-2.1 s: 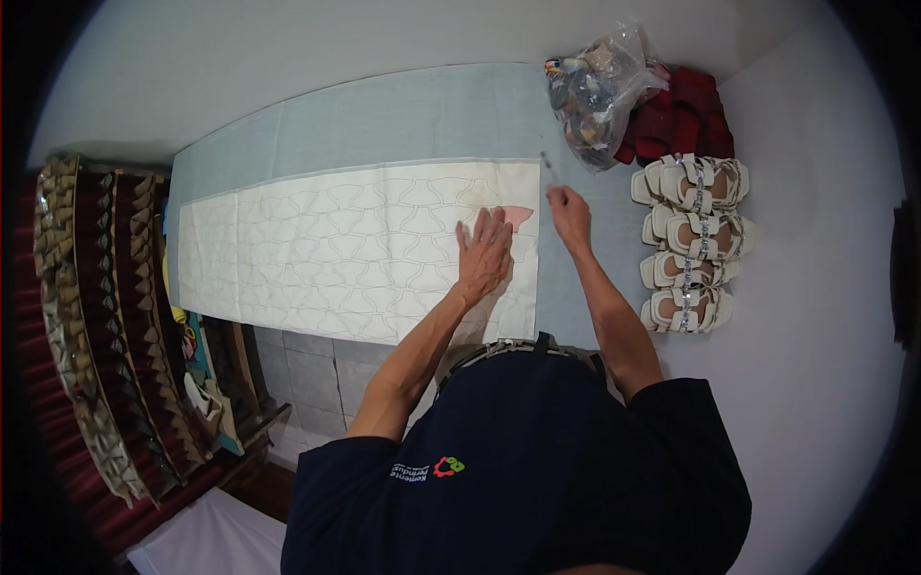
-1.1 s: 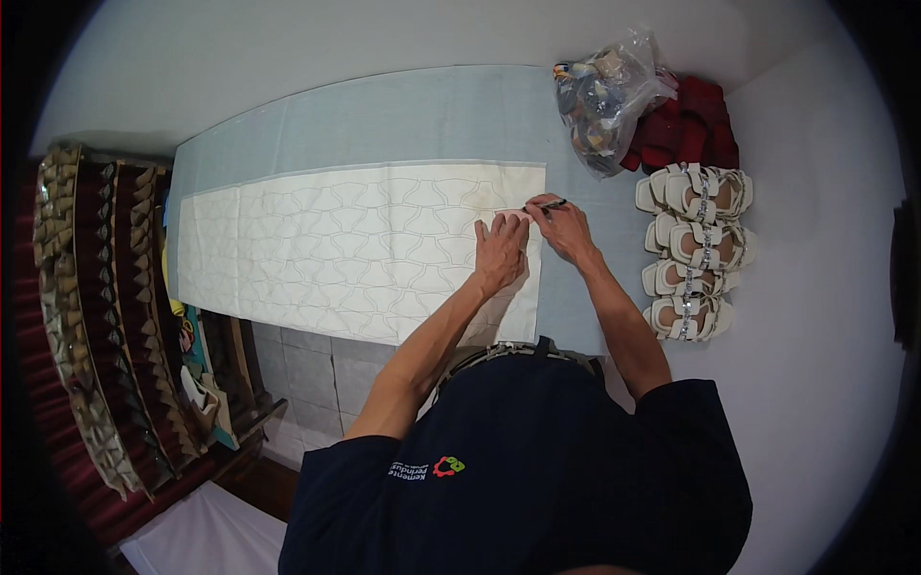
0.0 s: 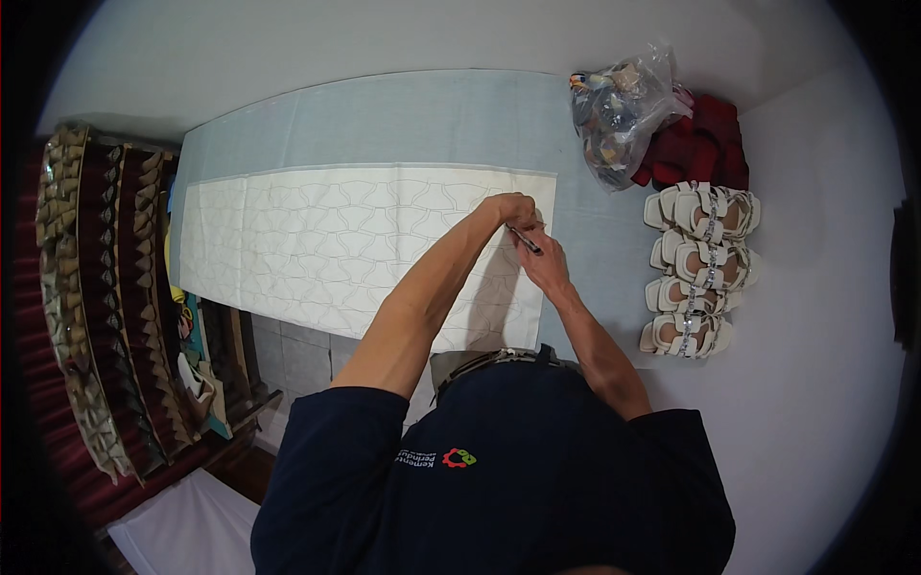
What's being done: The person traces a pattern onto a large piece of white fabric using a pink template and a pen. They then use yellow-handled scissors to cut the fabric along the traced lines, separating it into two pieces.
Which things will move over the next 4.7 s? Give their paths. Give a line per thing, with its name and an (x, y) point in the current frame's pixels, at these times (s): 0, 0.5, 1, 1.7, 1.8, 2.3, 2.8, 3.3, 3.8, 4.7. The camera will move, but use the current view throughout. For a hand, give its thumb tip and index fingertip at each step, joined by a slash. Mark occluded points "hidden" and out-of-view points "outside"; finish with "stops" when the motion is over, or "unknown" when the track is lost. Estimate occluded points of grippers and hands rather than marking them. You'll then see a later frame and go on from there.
pink template: (534, 227) (535, 227) (532, 227) (532, 227) (531, 227) (533, 226) (524, 204) (523, 201) (526, 198) (518, 195)
black pen: (524, 239) (538, 253) (546, 247) (555, 232) (555, 226) (567, 194) (543, 193) (544, 190) (559, 174) (536, 180)
left hand: (537, 230)/(519, 225) (537, 230)/(523, 233) (524, 235)/(523, 238) (522, 241)/(531, 237) (522, 241)/(531, 238) (524, 243)/(530, 235) (514, 245)/(515, 210) (514, 243)/(514, 204) (519, 245)/(522, 208) (523, 242)/(532, 204)
right hand: (515, 239)/(516, 231) (526, 251)/(527, 243) (536, 248)/(536, 244) (542, 237)/(544, 237) (544, 233)/(546, 233) (562, 206)/(563, 205) (543, 204)/(554, 198) (543, 200)/(555, 195) (553, 183)/(561, 188) (527, 181)/(528, 184)

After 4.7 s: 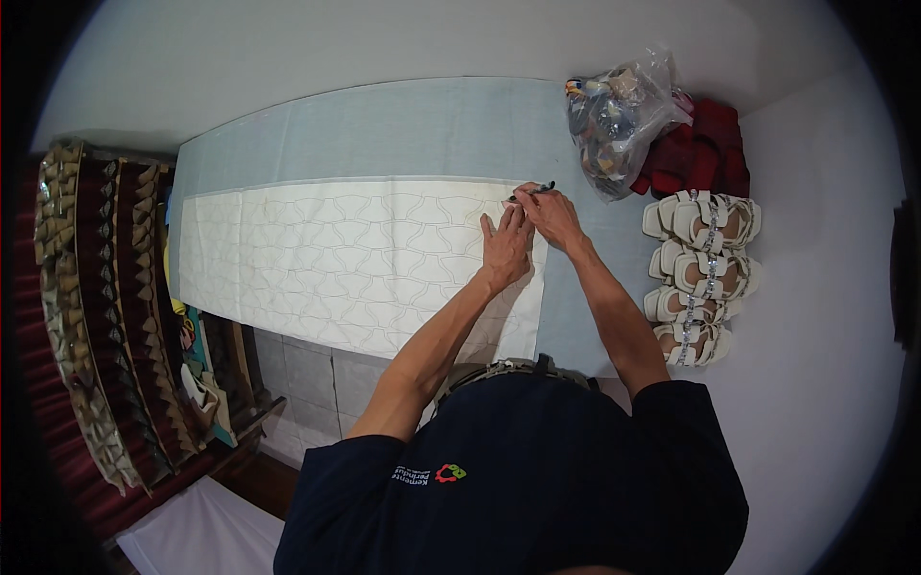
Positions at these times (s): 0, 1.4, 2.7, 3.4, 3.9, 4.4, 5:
pink template: (515, 206) hidden (534, 209) (532, 208) (532, 210) (459, 311) (509, 340)
black pen: (532, 191) (525, 218) (545, 230) (553, 209) (583, 179) (557, 314) (530, 330)
left hand: (520, 254)/(529, 214) (530, 209)/(519, 206) (519, 216)/(525, 220) (521, 222)/(529, 218) (521, 224)/(530, 215) (465, 329)/(462, 308) (490, 355)/(487, 324)
right hand: (524, 193)/(525, 195) (518, 217)/(517, 211) (532, 229)/(533, 227) (543, 212)/(544, 214) (568, 187)/(569, 193) (547, 327)/(559, 321) (522, 344)/(535, 327)

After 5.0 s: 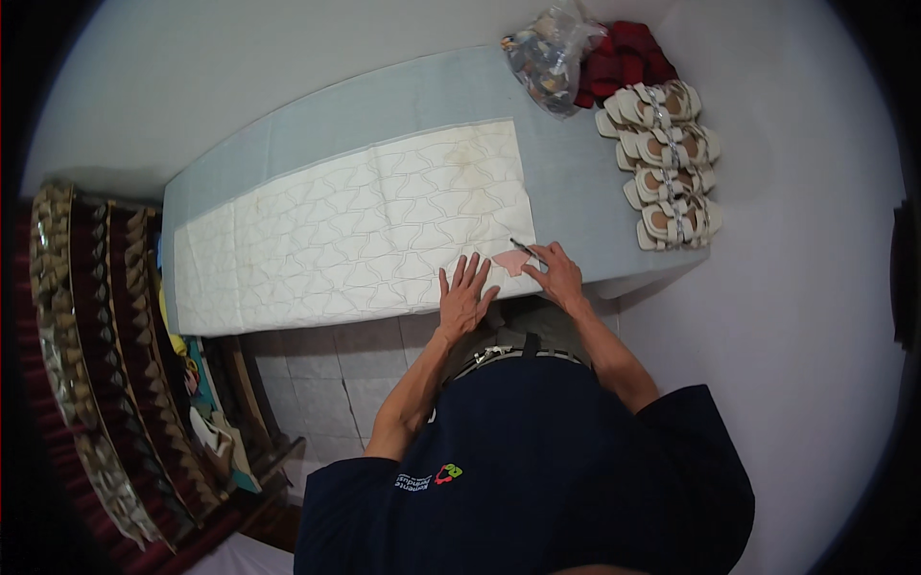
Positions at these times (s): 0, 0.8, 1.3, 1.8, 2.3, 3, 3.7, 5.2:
large white fabric sheet: (363, 233) (363, 233) (363, 233) (363, 233) (363, 233) (363, 233) (341, 244) (331, 223)
pink template: (511, 262) (523, 258) (527, 263) (517, 259) (534, 238) (564, 207) stops
black pen: (528, 252) (541, 256) (535, 254) (517, 243) (545, 228) (577, 204) (515, 228) hidden
left hand: (497, 289)/(486, 258) (498, 284)/(508, 261) (498, 291)/(515, 273) (497, 301)/(516, 277) (480, 294)/(482, 272) (416, 301)/(388, 298) (414, 302)/(387, 304) (252, 319)/(254, 331)
right hand: (524, 266)/(532, 250) (534, 266)/(539, 274) (539, 265)/(548, 261) (532, 255)/(531, 244) (539, 244)/(554, 233) (569, 212)/(586, 209) (512, 238)/(526, 243) (529, 276)/(551, 289)

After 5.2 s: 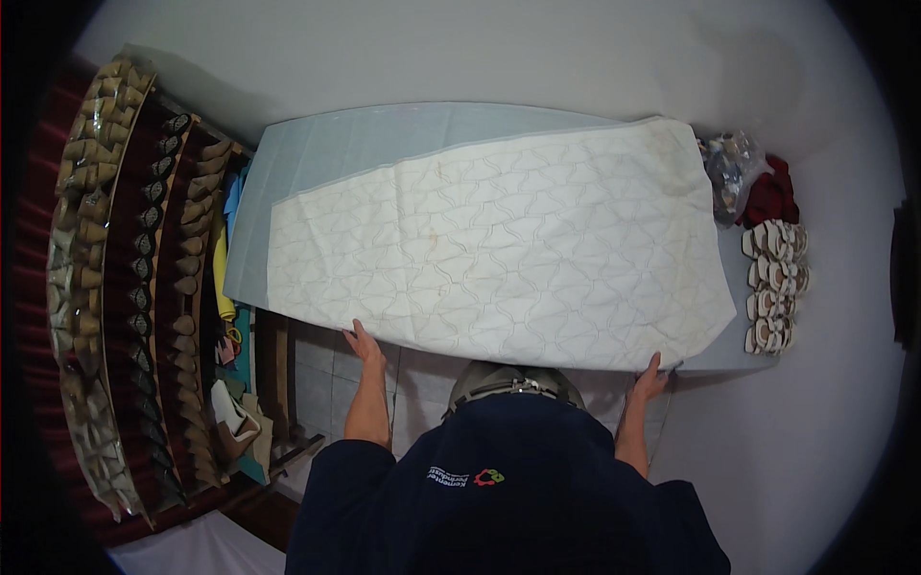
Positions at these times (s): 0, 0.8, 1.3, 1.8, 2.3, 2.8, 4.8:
large white fabric sheet: (504, 252) (456, 249) (461, 249) (409, 232) (408, 229) (436, 229) (472, 212)
black pen: hidden (592, 370) (492, 367) (429, 332) (399, 325) (411, 331) (238, 321)
left hand: (355, 318)/(344, 329) (294, 288)/(281, 289) (272, 249)/(272, 245) (254, 178)/(233, 173) (315, 295)/(289, 288) (312, 303)/(295, 308) (261, 334)/(260, 335)
right hand: (659, 354)/(665, 367) (603, 363)/(597, 363) (502, 360)/(509, 365) (451, 336)/(459, 347) (431, 331)/(452, 318) (436, 333)/(456, 316) (281, 317)/(293, 320)

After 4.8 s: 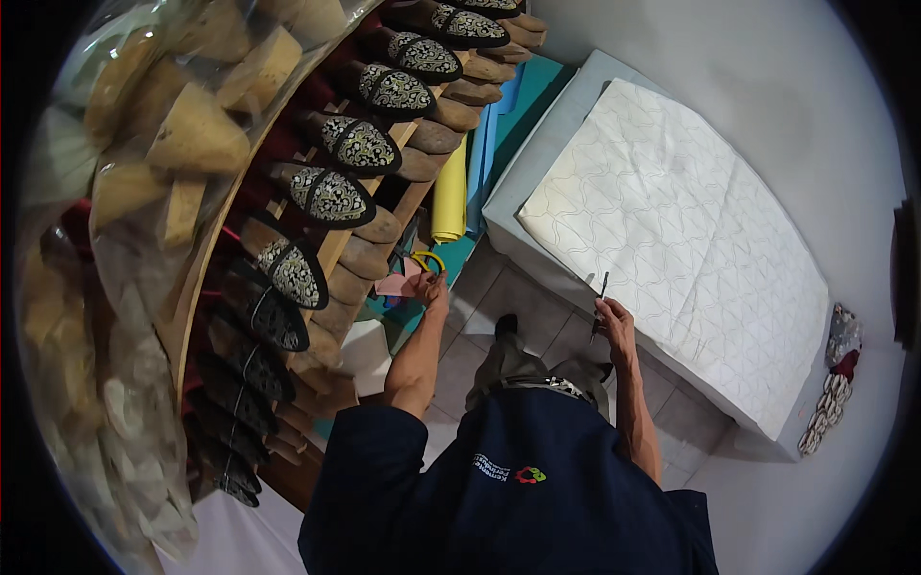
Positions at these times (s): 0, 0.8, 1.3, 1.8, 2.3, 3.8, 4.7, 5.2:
black pen: (600, 299) (595, 295) (597, 290) (675, 318) (731, 421) (807, 414) stops
yellow and red handled scissors: (422, 264) (400, 267) (409, 281) (508, 315) (740, 350) (834, 409) (832, 412) (817, 401)
left hand: (442, 272)/(432, 270) (397, 264)/(399, 265) (403, 292)/(406, 287) (482, 320)/(472, 308) (681, 341)/(679, 332) (803, 413)/(801, 409) (805, 414)/(801, 411) (775, 400)/(774, 390)
right hand: (599, 300)/(595, 304) (594, 290)/(589, 298) (601, 287)/(594, 286) (674, 321)/(665, 311) (727, 421)/(724, 415) (806, 397)/(796, 393) (805, 395)/(797, 386) (791, 389)/(790, 386)

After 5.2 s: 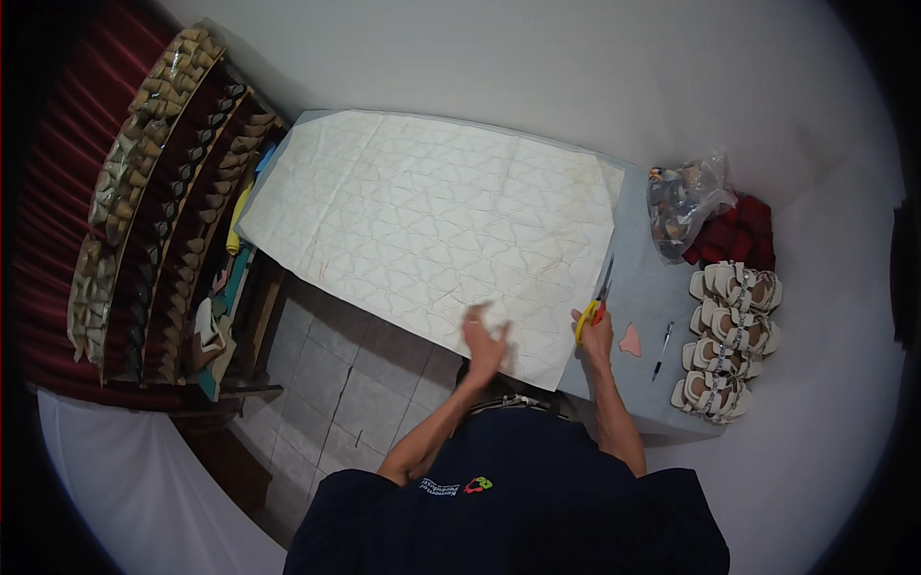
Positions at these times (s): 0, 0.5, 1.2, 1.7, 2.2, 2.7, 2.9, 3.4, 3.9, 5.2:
large white fabric sheet: (446, 234) (440, 228) (458, 253) (439, 247) (429, 231) (424, 235) (430, 223) (468, 204) (476, 246) (468, 256)
yellow and red handled scissors: (594, 308) (592, 304) (568, 390) (496, 191) (459, 137) (453, 135) (509, 139) (614, 124) (471, 284) (442, 405)
left hand: (506, 325)/(483, 307) (379, 296)/(369, 301) (349, 303)/(344, 301) (317, 264)/(324, 265) (306, 264)/(306, 265) (283, 228)/(286, 228) (277, 189)/(282, 187) (347, 34)/(345, 29) (363, 256)/(345, 229) (318, 300)/(314, 289)
right hand: (573, 312)/(591, 312) (574, 311)/(592, 310) (557, 390)/(575, 391) (492, 201)/(508, 188) (458, 146)/(469, 134) (447, 142)/(459, 133) (489, 142)/(508, 135) (588, 123)/(615, 126) (467, 294)/(485, 283) (425, 389)/(438, 394)

